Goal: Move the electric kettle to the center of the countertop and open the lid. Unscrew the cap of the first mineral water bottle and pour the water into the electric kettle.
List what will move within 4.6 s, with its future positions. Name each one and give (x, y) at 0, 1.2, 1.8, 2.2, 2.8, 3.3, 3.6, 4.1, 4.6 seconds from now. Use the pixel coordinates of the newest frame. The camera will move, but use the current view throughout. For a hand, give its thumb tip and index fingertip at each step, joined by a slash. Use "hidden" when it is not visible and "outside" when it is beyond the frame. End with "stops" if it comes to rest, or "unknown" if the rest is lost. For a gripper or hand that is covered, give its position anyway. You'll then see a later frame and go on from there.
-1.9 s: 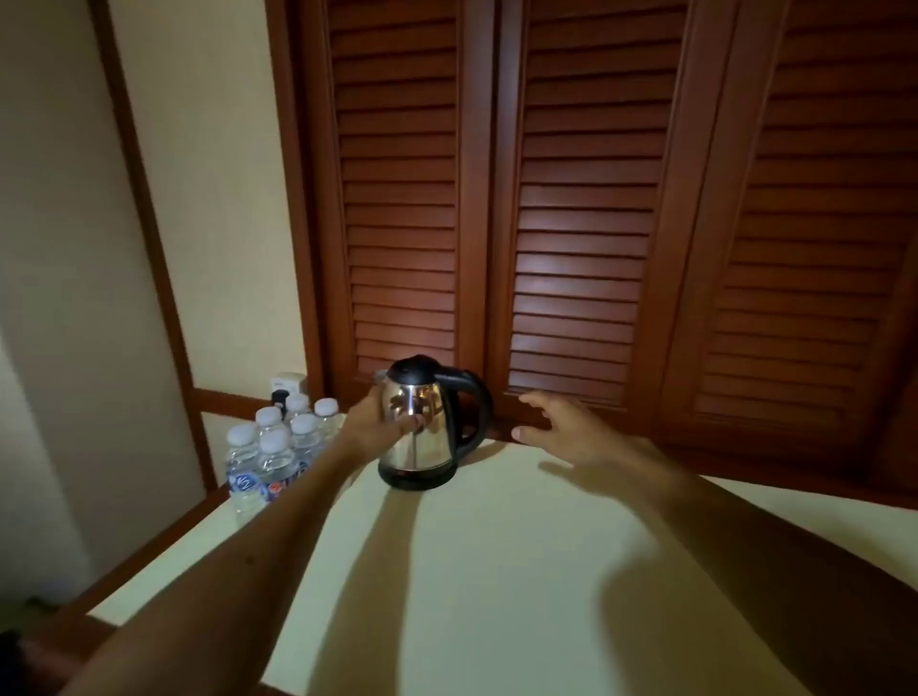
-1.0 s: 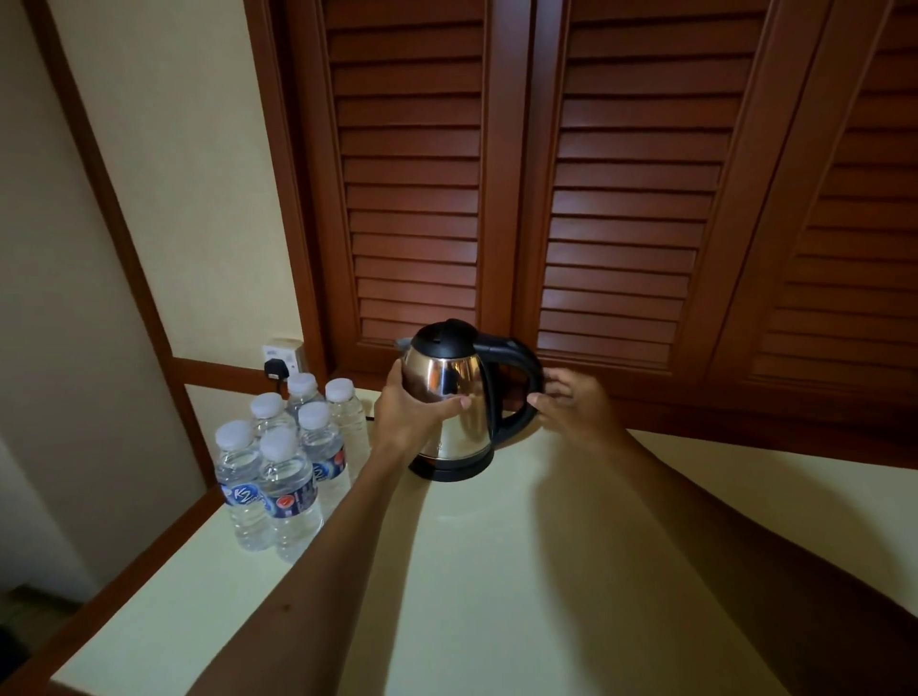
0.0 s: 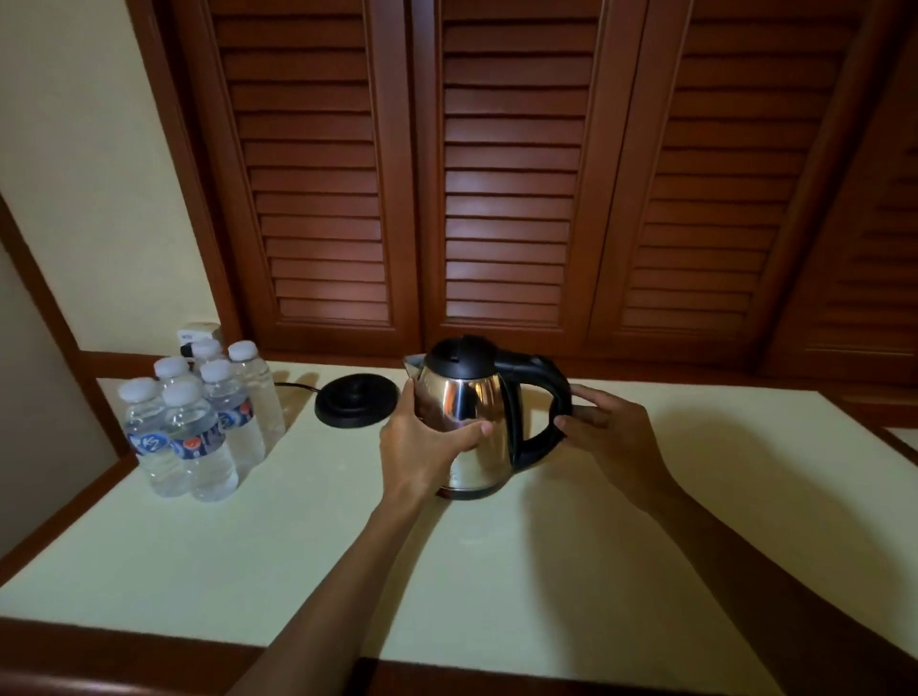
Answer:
stainless steel electric kettle: (468, 422) (451, 424) (446, 419) (452, 417) (458, 419) (439, 419) stops
small clear water bottle with blue label: (199, 442) (199, 442) (199, 442) (199, 442) (199, 442) (199, 442) (199, 442) (199, 442) (220, 448)
white plastic bottle cap: (182, 392) (182, 392) (182, 392) (182, 392) (182, 392) (182, 392) (182, 392) (182, 392) (198, 405)
left hand: (493, 429)/(440, 387) (449, 433)/(404, 369) (459, 434)/(406, 363) (460, 436)/(403, 361) (464, 433)/(410, 371) (415, 443)/(358, 387) (238, 494)/(224, 452) (168, 500)/(159, 453) (210, 499)/(204, 452)
right hand: (559, 422)/(560, 385) (436, 361)/(429, 339) (458, 318)/(451, 316) (546, 331)/(534, 326) (526, 405)/(530, 350) (508, 438)/(535, 375) (306, 480)/(310, 437) (151, 408)/(161, 379) (148, 413)/(177, 405)

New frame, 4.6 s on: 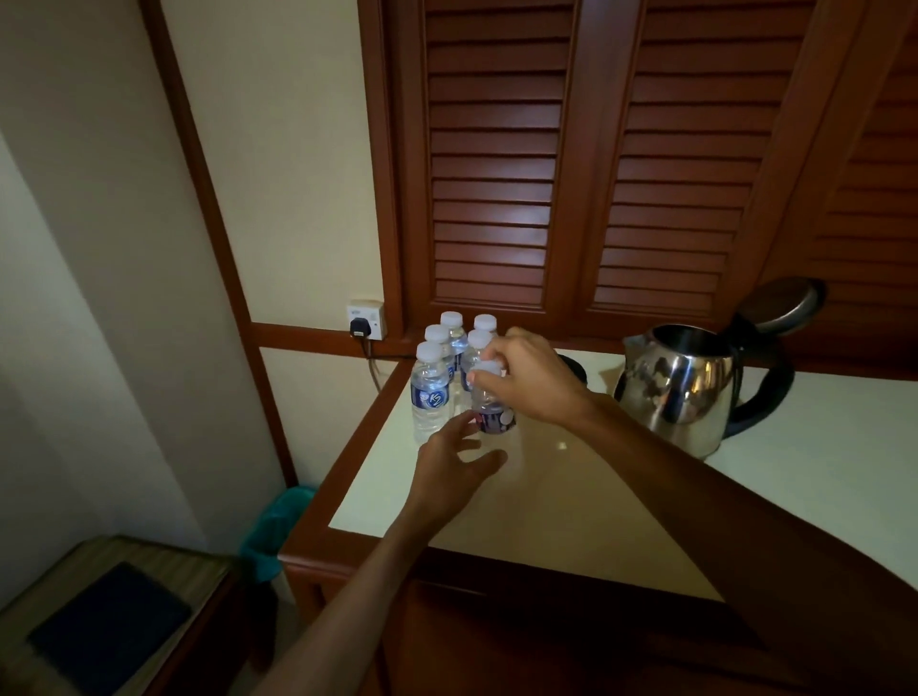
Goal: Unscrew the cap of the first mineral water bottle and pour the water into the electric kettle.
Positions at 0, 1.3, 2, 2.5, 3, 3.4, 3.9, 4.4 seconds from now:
small clear water bottle with blue label: (492, 408) (551, 430) (550, 434) (577, 429) (584, 399) (600, 358) (605, 343) (607, 340)
white plastic bottle cap: (489, 367) (559, 384) (617, 423) (657, 466) (695, 506) stops
left hand: (507, 450)/(481, 410) (569, 477)/(549, 425) (567, 476)/(550, 426) (619, 456)/(574, 420) (636, 424)/(586, 388) (636, 387)/(606, 344) (632, 377)/(618, 329) (627, 369)/(622, 318)
right hand: (471, 371)/(483, 366) (543, 395)/(557, 385) (617, 430)/(604, 410) (718, 505)/(704, 470) (784, 508)/(759, 466) stops

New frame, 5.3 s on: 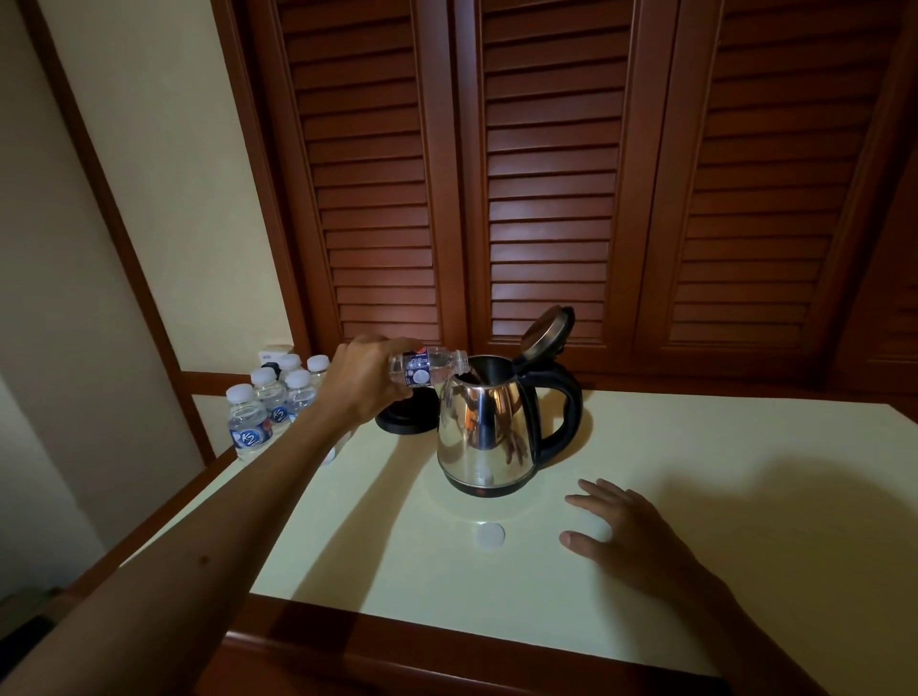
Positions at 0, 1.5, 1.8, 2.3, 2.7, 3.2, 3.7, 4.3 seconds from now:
small clear water bottle with blue label: (413, 369) (419, 361) (421, 358) (426, 356) (430, 352) (435, 349) (435, 352) (409, 462)
left hand: (409, 390)/(414, 342) (415, 373)/(421, 330) (420, 370)/(425, 328) (424, 365)/(433, 328) (420, 357)/(439, 322) (429, 357)/(448, 318) (428, 361)/(440, 323) (427, 485)/(402, 448)

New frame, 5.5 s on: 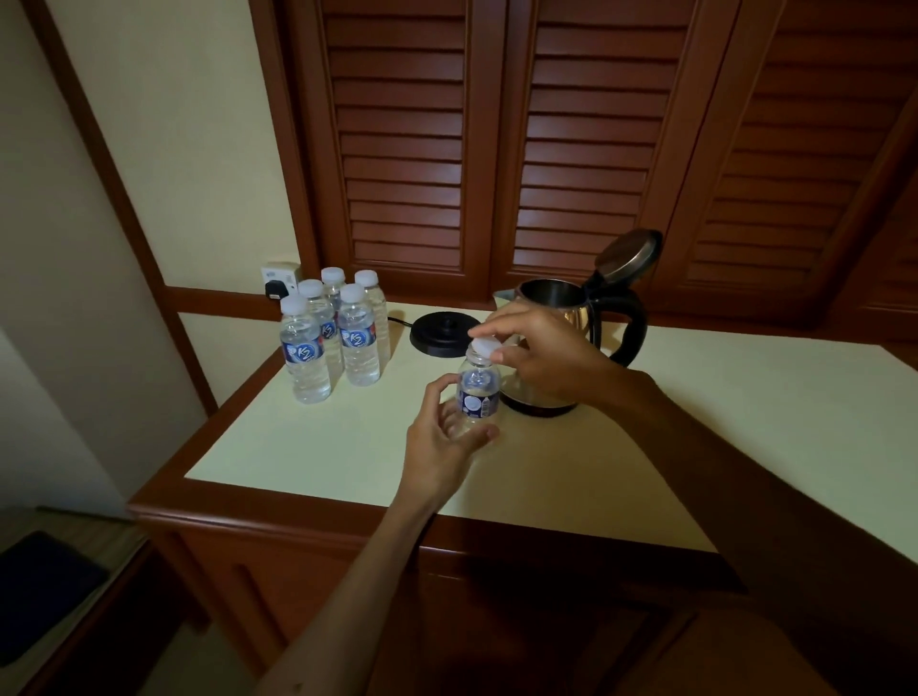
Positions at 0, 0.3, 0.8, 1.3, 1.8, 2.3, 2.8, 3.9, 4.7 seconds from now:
small clear water bottle with blue label: (478, 396) (478, 398) (477, 394) (479, 395) (480, 393) (469, 388) (424, 364) (823, 404) outside
white plastic bottle cap: (485, 347) (481, 349) (478, 345) (484, 347) (486, 348) (471, 342) (422, 320) (842, 359) outside
left hand: (499, 430)/(468, 379) (500, 432)/(470, 382) (498, 431)/(471, 383) (499, 434)/(473, 383) (500, 430)/(474, 378) (490, 423)/(460, 377) (443, 393)/(413, 353) (813, 439)/(798, 385) (812, 386)/(780, 362)
right hand: (490, 348)/(467, 328) (484, 353)/(460, 339) (462, 354)/(466, 344) (464, 349)/(474, 344) (469, 345)/(482, 340) (571, 454)/(574, 424) (570, 454)/(574, 424) (815, 455)/(825, 418) (896, 360)/(897, 353)

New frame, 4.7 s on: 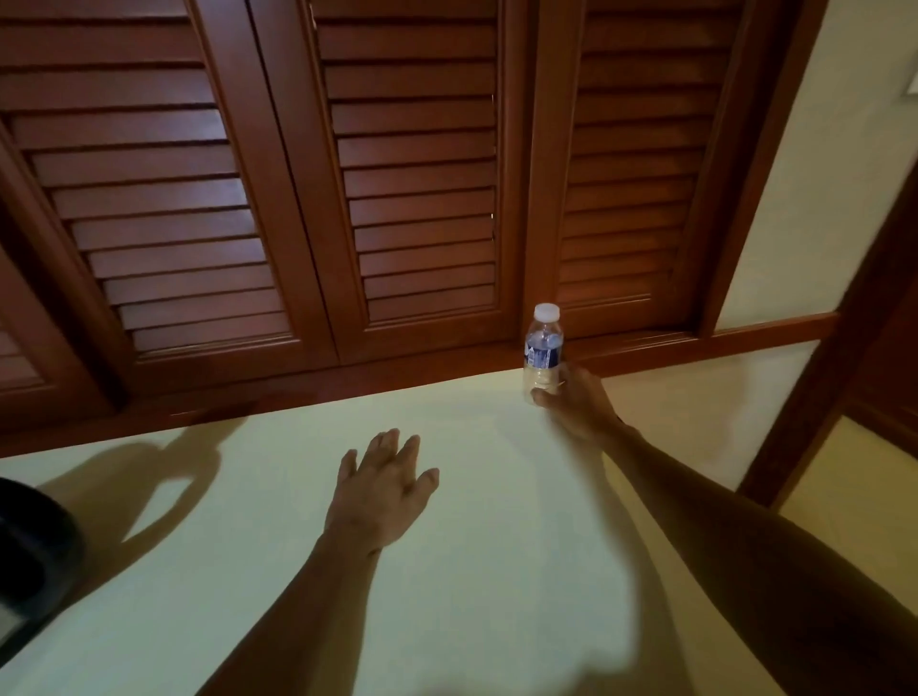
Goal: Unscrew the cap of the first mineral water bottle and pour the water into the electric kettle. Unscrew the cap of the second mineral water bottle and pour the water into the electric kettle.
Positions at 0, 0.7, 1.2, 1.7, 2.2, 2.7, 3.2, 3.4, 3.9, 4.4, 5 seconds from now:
left hand: (431, 467)/(415, 432) (430, 466)/(415, 433) (374, 561)/(380, 513) outside outside outside outside outside outside outside outside
right hand: (531, 396)/(538, 385) (538, 390)/(575, 362) (461, 536)/(476, 511) outside outside outside outside outside outside outside outside

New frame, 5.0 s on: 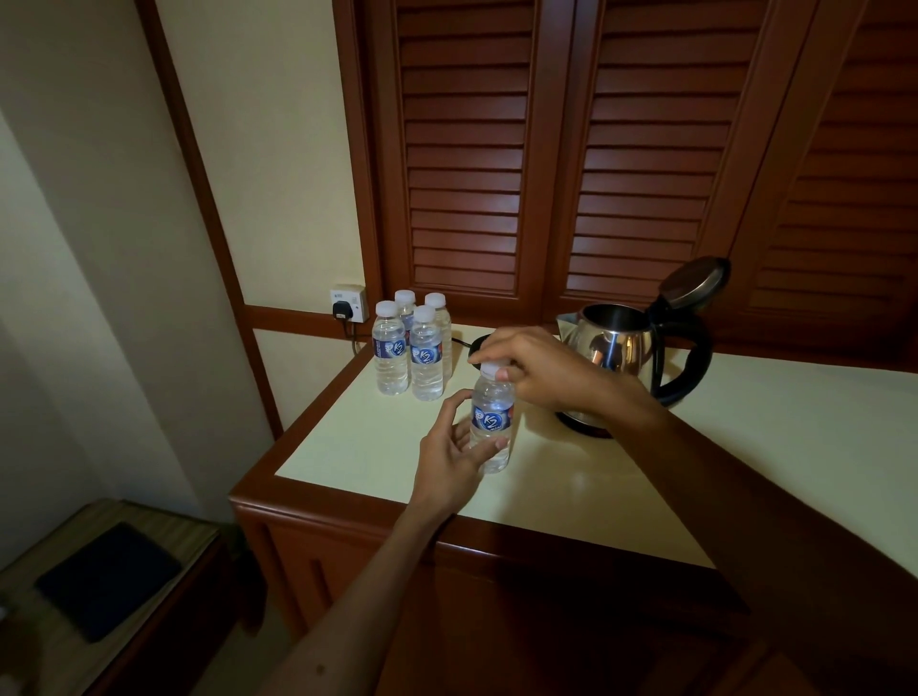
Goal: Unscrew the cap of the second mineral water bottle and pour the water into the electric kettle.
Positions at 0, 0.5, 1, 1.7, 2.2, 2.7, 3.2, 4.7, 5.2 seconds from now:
small clear water bottle with blue label: (492, 418) (492, 416) (487, 411) (530, 391) (573, 325) (569, 304) (563, 310) (569, 303) (568, 300)
white plastic bottle cap: (493, 369) (502, 342) (542, 399) (585, 462) stops
left hand: (504, 443)/(481, 395) (502, 442)/(480, 396) (499, 437)/(470, 389) (546, 415)/(510, 366) (581, 350)/(564, 296) (559, 330)/(565, 275) (547, 330)/(562, 282) (557, 308)/(578, 267) (559, 303)/(579, 266)
right hand: (504, 372)/(473, 360) (499, 351)/(484, 321) (574, 465)/(569, 448) (651, 484)/(644, 446) (649, 481)/(643, 441) (655, 479)/(645, 445) (653, 480)/(645, 447) (652, 478)/(650, 454) (652, 479)/(650, 458)

